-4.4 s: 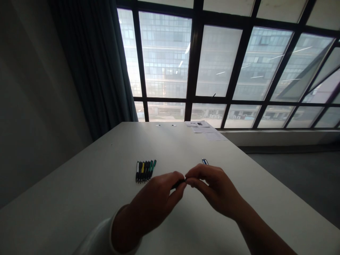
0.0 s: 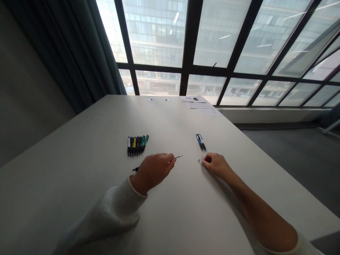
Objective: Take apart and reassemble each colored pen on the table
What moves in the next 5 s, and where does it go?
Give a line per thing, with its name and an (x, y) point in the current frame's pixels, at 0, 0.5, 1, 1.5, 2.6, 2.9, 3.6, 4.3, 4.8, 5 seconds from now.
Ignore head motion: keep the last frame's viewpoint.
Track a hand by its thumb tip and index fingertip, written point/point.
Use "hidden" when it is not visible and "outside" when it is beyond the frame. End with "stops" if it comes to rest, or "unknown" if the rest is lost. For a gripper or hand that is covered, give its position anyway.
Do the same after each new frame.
black pen barrel: (137, 169) (137, 169) (137, 169) (140, 172) (183, 186) (186, 185) (179, 180) (192, 181) (191, 177) (191, 177)
thin pen ink refill: (178, 157) (179, 157) (178, 159) (180, 158) (213, 170) stops
left hand: (175, 160)/(171, 164) (175, 161)/(171, 165) (175, 162)/(171, 166) (179, 160)/(174, 167) (184, 170)/(190, 170) (189, 171)/(190, 170) (180, 168)/(179, 162) (191, 167)/(192, 169) (179, 156)/(176, 165) (174, 155)/(169, 164)
right hand: (204, 161)/(205, 164) (205, 162)/(206, 164) (204, 162)/(205, 165) (198, 157)/(200, 161) (211, 162)/(213, 164) (209, 163)/(212, 165) (203, 163)/(205, 166) (208, 155)/(209, 161) (208, 150)/(210, 157) (208, 153)/(209, 157)

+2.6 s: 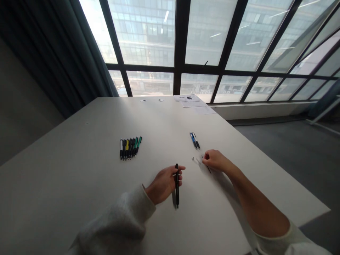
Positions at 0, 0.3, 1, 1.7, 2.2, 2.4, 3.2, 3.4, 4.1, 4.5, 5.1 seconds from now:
black pen barrel: (177, 186) (180, 184) (174, 180) (187, 180) (186, 176) (186, 176) (186, 177) (184, 176) (174, 180) (178, 183) (179, 182)
thin pen ink refill: (207, 167) (208, 167) (207, 166) (206, 166) (206, 166) (206, 166) (207, 168) (209, 168) (200, 166) (198, 156) (200, 154)
left hand: (178, 170)/(184, 169) (183, 170)/(184, 168) (175, 168)/(173, 162) (186, 166)/(187, 168) (173, 156)/(170, 165) (168, 155)/(163, 165) (192, 172)/(183, 175) (187, 171)/(182, 174) (176, 182)/(176, 180) (178, 187)/(180, 185) (178, 185)/(180, 184)
right hand: (205, 160)/(207, 162) (203, 160)/(206, 163) (197, 161)/(199, 164) (202, 153)/(203, 158) (201, 148)/(203, 155) (202, 151)/(203, 155) (207, 167)/(211, 169) (212, 167)/(212, 170) (198, 163)/(200, 162) (201, 151)/(203, 152) (200, 151)/(202, 153)

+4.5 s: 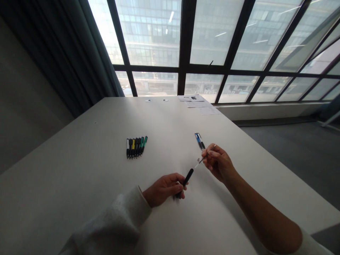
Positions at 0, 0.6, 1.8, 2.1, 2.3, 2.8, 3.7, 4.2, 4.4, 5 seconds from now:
black pen barrel: (184, 183) (185, 182) (183, 181) (184, 182) (184, 182) (182, 181) (180, 173) (181, 176) (181, 177) (183, 178)
thin pen ink refill: (205, 157) (207, 155) (194, 164) (194, 164) (193, 164) (193, 164) (186, 156) (189, 158) (191, 160) (194, 163)
small pen spring: hidden hidden hidden hidden hidden hidden (202, 161) (202, 161) (198, 153) (195, 161)
left hand: (184, 187)/(186, 185) (185, 185)/(185, 184) (184, 183)/(186, 182) (184, 184)/(186, 183) (184, 185)/(185, 183) (183, 183)/(185, 182) (180, 175)/(182, 174) (181, 178)/(183, 177) (183, 179)/(183, 180) (183, 180)/(183, 181)
right hand: (208, 152)/(210, 153) (207, 152)/(209, 153) (195, 166)/(195, 166) (195, 165)/(196, 166) (195, 165)/(196, 167) (193, 169)/(190, 162) (203, 162)/(204, 162) (203, 161)/(205, 164) (198, 155)/(200, 157) (198, 157)/(197, 154)

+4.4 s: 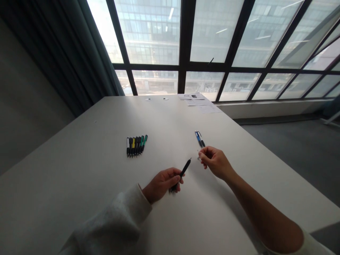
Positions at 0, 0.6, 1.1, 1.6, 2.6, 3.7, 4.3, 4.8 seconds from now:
thin pen ink refill: (191, 159) (193, 161) hidden hidden (182, 161) hidden hidden hidden
small pen spring: (198, 151) (195, 159) (193, 160) (194, 160) hidden hidden hidden hidden
right hand: (198, 153)/(200, 156) (197, 156)/(197, 153) (196, 159)/(194, 156) (195, 160)/(193, 157) (198, 160)/(195, 160) (197, 163)/(196, 158) (197, 163)/(195, 159) (195, 165)/(193, 162)

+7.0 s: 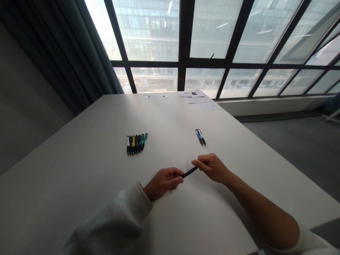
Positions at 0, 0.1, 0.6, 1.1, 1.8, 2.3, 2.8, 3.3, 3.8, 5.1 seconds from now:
black pen barrel: (183, 176) (183, 177) (183, 176) (176, 156) (171, 158) (168, 154) (172, 152) hidden hidden (203, 130)
silver pen tip cone: hidden (198, 166) (195, 163) (192, 161) hidden hidden hidden hidden (183, 169) hidden
left hand: (185, 180)/(184, 177) (185, 180)/(185, 177) (185, 180)/(185, 176) (173, 158)/(171, 156) (177, 137)/(176, 153) (173, 133)/(174, 149) (172, 131)/(180, 142) (183, 142)/(184, 139) (179, 143)/(179, 142) (179, 150)/(177, 155)
right hand: (192, 161)/(203, 171) (195, 159)/(203, 171) (192, 161)/(206, 169) (191, 161)/(199, 170) (180, 180)/(186, 185) (179, 182)/(184, 186) (181, 180)/(184, 186) (184, 170)/(188, 178) (182, 172)/(185, 177) (198, 144)/(200, 148)

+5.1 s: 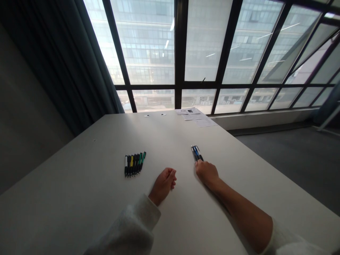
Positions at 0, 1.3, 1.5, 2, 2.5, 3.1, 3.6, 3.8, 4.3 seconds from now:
green pen with black grip: (142, 161) (142, 161) (142, 161) (143, 161) (146, 162) (154, 158) (139, 150) hidden hidden
left hand: (177, 169)/(176, 175) (157, 167)/(158, 166) (143, 166)/(142, 165) (143, 167)/(141, 167) (144, 168)/(145, 167) (152, 155)/(149, 152) (113, 152)/(116, 147) (119, 160)/(117, 156) (120, 162)/(120, 161)
right hand: (197, 162)/(199, 166) (197, 164)/(199, 169) (197, 164)/(198, 170) (197, 165)/(198, 170) (196, 165)/(198, 171) (187, 159)/(187, 154) (196, 156)/(199, 149) (207, 157)/(212, 153) (207, 153)/(211, 149)

